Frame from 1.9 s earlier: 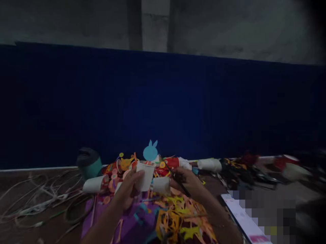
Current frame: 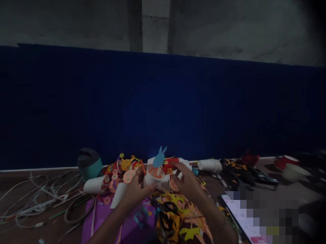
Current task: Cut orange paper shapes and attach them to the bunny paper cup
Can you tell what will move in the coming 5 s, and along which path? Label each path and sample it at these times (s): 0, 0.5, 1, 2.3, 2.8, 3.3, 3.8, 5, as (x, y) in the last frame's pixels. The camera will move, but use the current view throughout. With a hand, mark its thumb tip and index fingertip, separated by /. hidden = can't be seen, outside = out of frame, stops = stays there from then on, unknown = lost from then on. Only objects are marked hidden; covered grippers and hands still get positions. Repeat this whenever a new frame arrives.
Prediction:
white paper cup with blue bunny: (153, 180) (154, 183) (153, 183) (155, 184) (154, 184) (155, 184) stops
right hand: (175, 174)/(169, 165) (173, 174)/(173, 174) (179, 168)/(178, 167) (173, 171)/(173, 166) (175, 173)/(176, 172) (174, 172)/(176, 171) (174, 172)/(176, 164) (174, 168)/(171, 164)

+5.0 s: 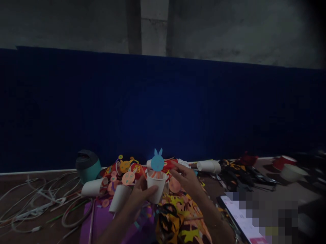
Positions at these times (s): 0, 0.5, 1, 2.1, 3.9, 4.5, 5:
white paper cup with blue bunny: (156, 187) (154, 182) (151, 187) (146, 185) (147, 182) stops
black-handled scissors: (163, 209) (163, 209) (163, 209) (175, 202) hidden (193, 168) (188, 170)
left hand: (158, 184)/(155, 173) (156, 182)/(153, 174) (151, 186)/(142, 180) (146, 186)/(139, 198) (166, 207)/(172, 201) (167, 198)/(170, 203) (164, 197)/(169, 195)
right hand: (172, 169)/(170, 165) (175, 171)/(173, 173) (182, 197)/(182, 202) (188, 208)/(175, 201) unknown

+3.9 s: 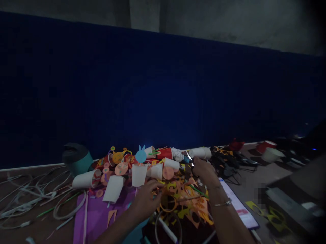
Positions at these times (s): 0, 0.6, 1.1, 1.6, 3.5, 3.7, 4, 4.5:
black-handled scissors: hidden (186, 156) (181, 159) (185, 159) (187, 162) (189, 156) (182, 162) (179, 163)
yellow-orange paper offcut: hidden hidden (162, 194) (161, 192) (152, 201) stops
crumpled white tissue: (177, 155) (177, 149) hidden hidden hidden hidden (199, 165) (199, 165)
left hand: (159, 193)/(165, 188) (160, 185)/(163, 189) (157, 185)/(162, 182) (154, 185)/(161, 182) (143, 184)/(153, 176) (142, 183)/(153, 178) (142, 184)/(152, 180) (139, 181)/(149, 176)

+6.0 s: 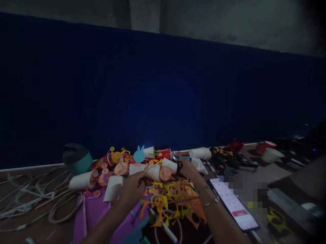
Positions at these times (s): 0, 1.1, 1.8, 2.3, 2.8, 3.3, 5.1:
black-handled scissors: (178, 162) (162, 169) (166, 163) (171, 163) (173, 164) (186, 166) (190, 155)
yellow-orange paper offcut: (152, 201) (149, 174) (150, 172) (141, 170) (155, 182) (155, 183) hidden
left hand: (141, 183)/(152, 179) (151, 174)/(152, 179) (153, 175)/(153, 176) (145, 171)/(145, 173) (158, 185)/(161, 177) (156, 183)/(156, 171) unknown
right hand: (182, 169)/(178, 163) (158, 177)/(158, 165) (160, 169)/(162, 159) (165, 168)/(167, 159) (172, 169)/(171, 165) (191, 175)/(188, 170) (187, 162)/(185, 157)

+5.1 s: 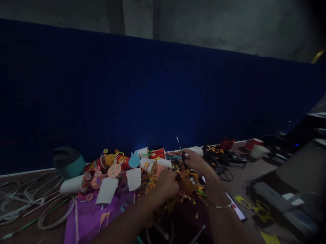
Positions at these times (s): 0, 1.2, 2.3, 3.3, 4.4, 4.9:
black-handled scissors: (183, 155) (165, 156) (148, 173) (145, 170) stops
orange paper piece: hidden (151, 172) hidden (135, 161) (135, 159) (134, 157)
right hand: (179, 161)/(179, 156) (157, 163)/(160, 159) (142, 193)/(146, 182) (138, 178)/(143, 178) stops

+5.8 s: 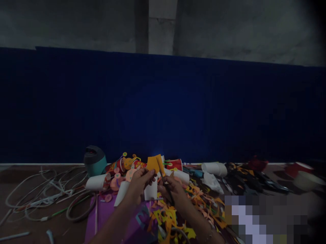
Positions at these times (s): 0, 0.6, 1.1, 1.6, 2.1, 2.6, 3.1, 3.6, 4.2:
right hand: (158, 186)/(162, 189) (156, 188)/(160, 187) (157, 188)/(161, 188) (156, 190)/(161, 184) (157, 188)/(164, 178) stops

